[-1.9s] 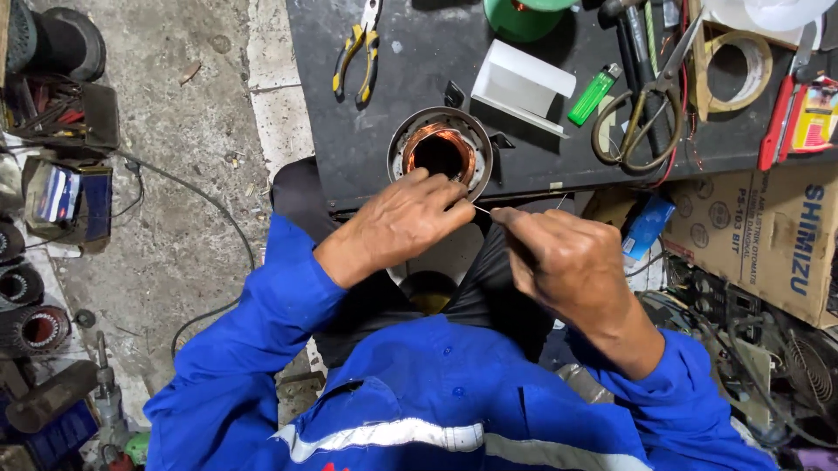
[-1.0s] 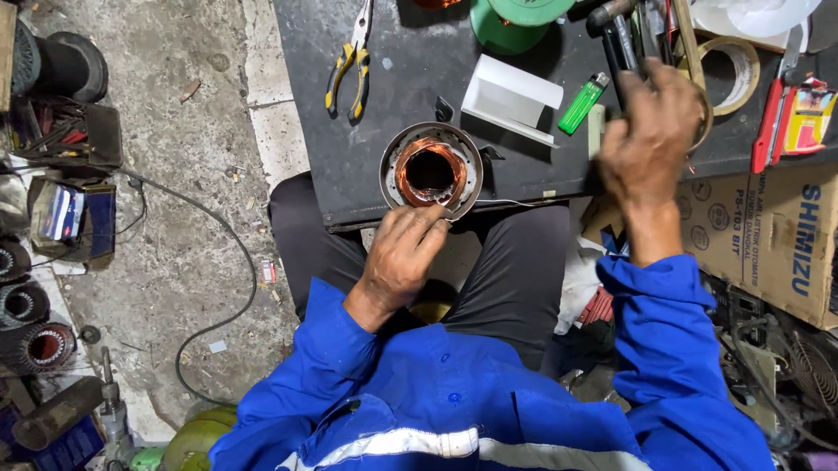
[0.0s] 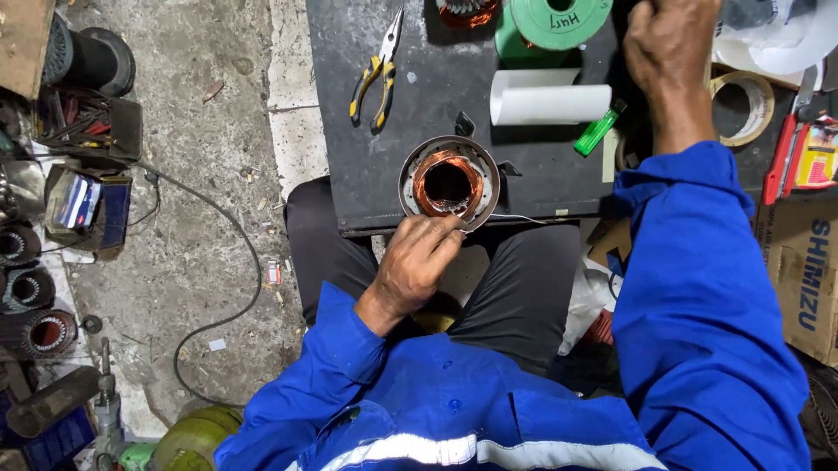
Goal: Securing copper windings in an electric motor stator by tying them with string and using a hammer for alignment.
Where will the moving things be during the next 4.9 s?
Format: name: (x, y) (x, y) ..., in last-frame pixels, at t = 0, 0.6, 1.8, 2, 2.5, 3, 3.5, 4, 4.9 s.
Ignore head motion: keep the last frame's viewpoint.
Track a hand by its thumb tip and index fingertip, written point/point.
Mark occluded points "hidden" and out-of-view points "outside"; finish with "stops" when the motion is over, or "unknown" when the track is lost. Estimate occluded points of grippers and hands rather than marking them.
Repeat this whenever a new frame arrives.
small hammer with black handle: hidden (657, 35) (711, 43) (711, 43) (711, 43) (711, 43) (711, 43) (711, 43) (752, 64)
large brass-handled scissors: (701, 113) (701, 113) (701, 113) (701, 113) (744, 69) (732, 68) (719, 67) (752, 69) (752, 69)
curled white insulation sheet: (549, 98) (570, 107) (656, 30) (664, 22) (600, 67) stops

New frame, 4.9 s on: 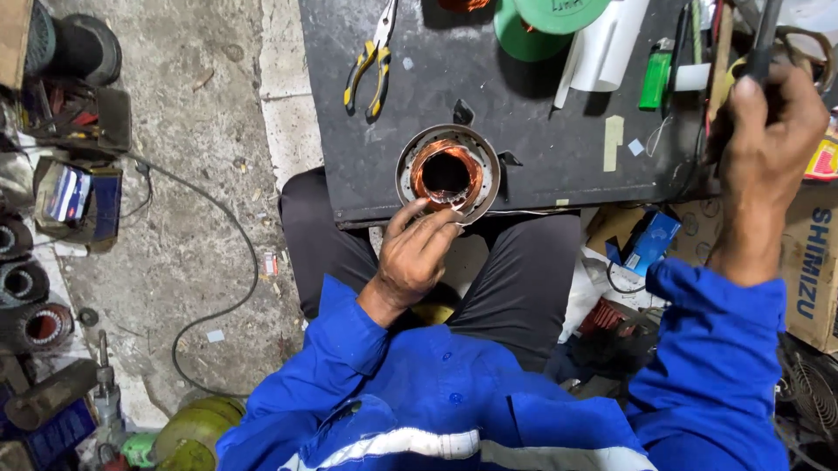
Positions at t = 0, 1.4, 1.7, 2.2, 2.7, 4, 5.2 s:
white tying string: (513, 212) hidden hidden (459, 228) (451, 211) (462, 226) (463, 216)
small hammer with black handle: (763, 46) (484, 219) (502, 214) (502, 216) (579, 142) (549, 153) (549, 153)
left hand: (443, 229)/(456, 229) (454, 235)/(453, 240) (450, 235)/(451, 239) (450, 233)/(450, 238) (450, 234)/(452, 237) (447, 238)/(452, 235) (452, 212)/(454, 205)
right hand: (740, 84)/(738, 87) (561, 232)/(516, 216) (584, 248)/(531, 217) (575, 233)/(533, 217) (606, 185)/(608, 151) (484, 245)/(482, 255) (476, 221)/(479, 225)

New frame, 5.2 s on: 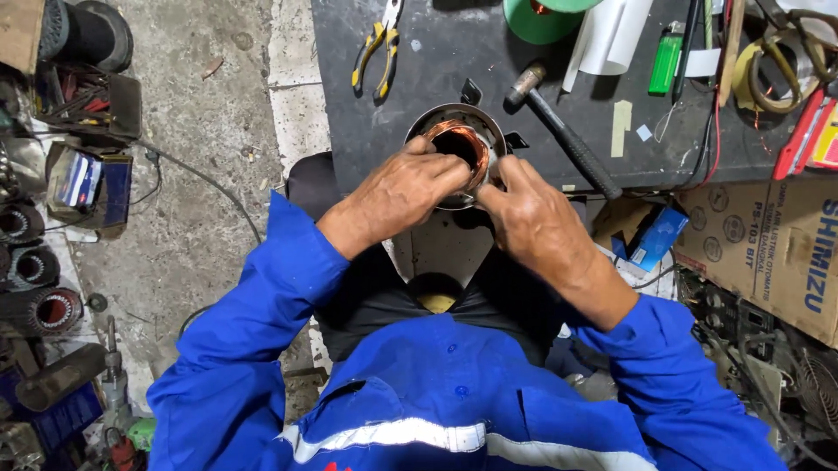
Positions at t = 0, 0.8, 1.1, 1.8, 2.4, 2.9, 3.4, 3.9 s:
left hand: (458, 190)/(460, 184) (462, 186)/(452, 180) (464, 176)/(456, 171) (452, 172)/(438, 166) (458, 192)/(454, 187) (458, 193)/(455, 187) (451, 195)/(449, 185) (444, 199)/(467, 183)
right hand: (482, 199)/(485, 203) (482, 207)/(469, 201) (488, 210)/(463, 194) (491, 215)/(464, 191) (492, 208)/(470, 206) (481, 183)/(449, 125) (473, 181)/(448, 155) (494, 216)/(467, 166)

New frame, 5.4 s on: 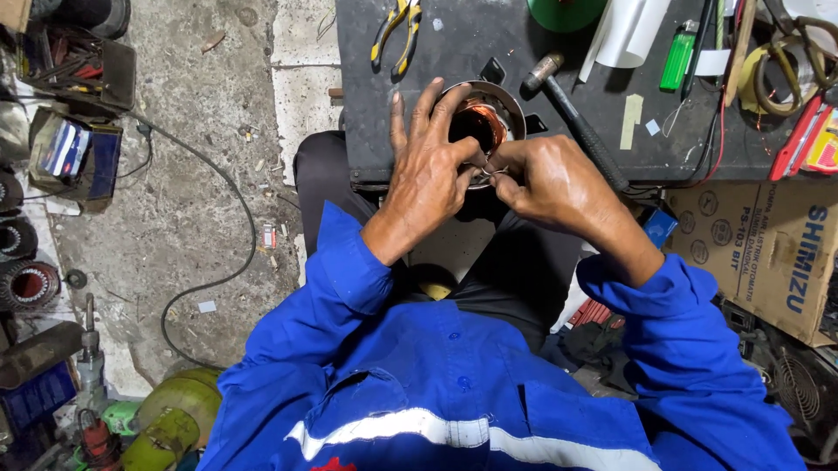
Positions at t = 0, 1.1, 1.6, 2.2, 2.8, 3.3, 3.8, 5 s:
right hand: (503, 180)/(498, 178) (492, 171)/(481, 162) (492, 171)/(491, 176) (499, 171)/(492, 150) (489, 179)/(476, 167) (491, 166)/(487, 165) (493, 142)/(500, 112) (507, 171)/(503, 177)

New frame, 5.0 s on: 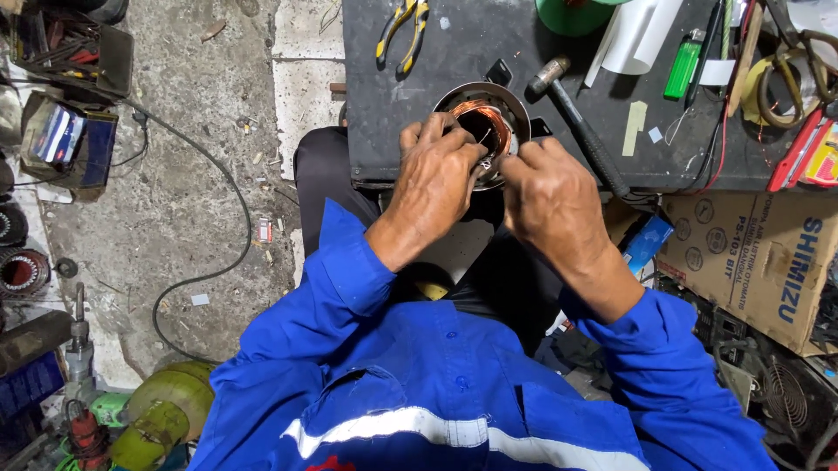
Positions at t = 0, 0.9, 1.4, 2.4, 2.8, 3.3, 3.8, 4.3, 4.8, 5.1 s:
white tying string: (487, 164) (484, 169) (483, 167) (524, 158) (554, 203) (563, 234) (549, 252) (552, 243) (536, 257) (528, 234)
left hand: (480, 171)/(484, 158) (474, 172)/(471, 173) (466, 177)/(470, 174) (473, 178)/(475, 175) (499, 185)/(519, 172) (511, 222)/(525, 210) (488, 240)/(495, 243) (541, 288)/(548, 272) (475, 258)/(480, 218) (538, 294)/(542, 282)
right hand: (512, 175)/(508, 181) (520, 204)/(491, 175) (526, 193)/(486, 172) (576, 153)/(566, 145) (590, 223)/(591, 214) (614, 252)/(608, 242) (614, 272)/(613, 262) (555, 288)/(550, 285) (604, 297)/(602, 294) (551, 297)/(546, 297)

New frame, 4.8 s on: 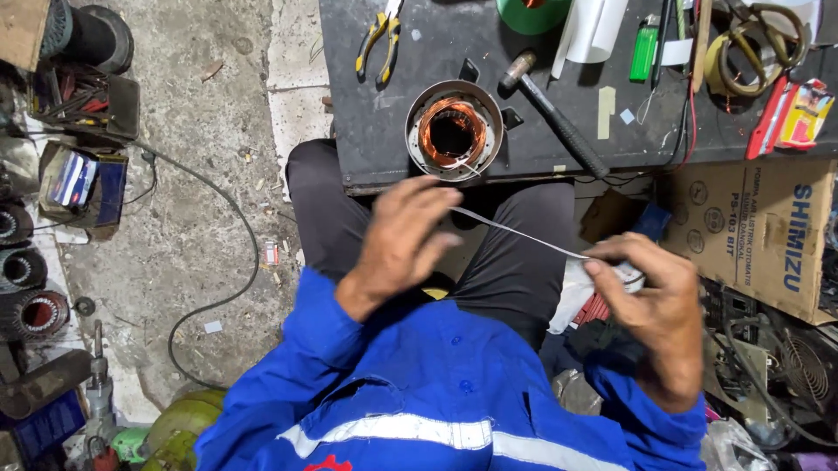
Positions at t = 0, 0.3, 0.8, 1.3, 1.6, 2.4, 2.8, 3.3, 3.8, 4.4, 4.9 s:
white tying string: (517, 233) (505, 209) (517, 245) (508, 247) (534, 254) (527, 223) (532, 226) (564, 181) (490, 206) (469, 153) (466, 160)
left hand: (460, 239)/(460, 200) (522, 266)/(526, 256) (395, 221)/(407, 219) (308, 190)/(323, 187) (510, 276)/(507, 232) (447, 239)/(455, 247) (432, 259)/(434, 267) (479, 200)/(486, 187) (485, 179)/(490, 180) (462, 181)/(445, 140) (459, 162)/(452, 149)
right hand: (584, 263)/(583, 261) (531, 265)/(527, 265) (651, 283)/(655, 275) (710, 323)/(715, 309) (583, 284)/(589, 284) (603, 198)/(616, 193) (645, 175)/(646, 177) (577, 188)/(582, 188) (497, 217)/(497, 215) (533, 164)/(531, 167) (516, 134)/(512, 144)

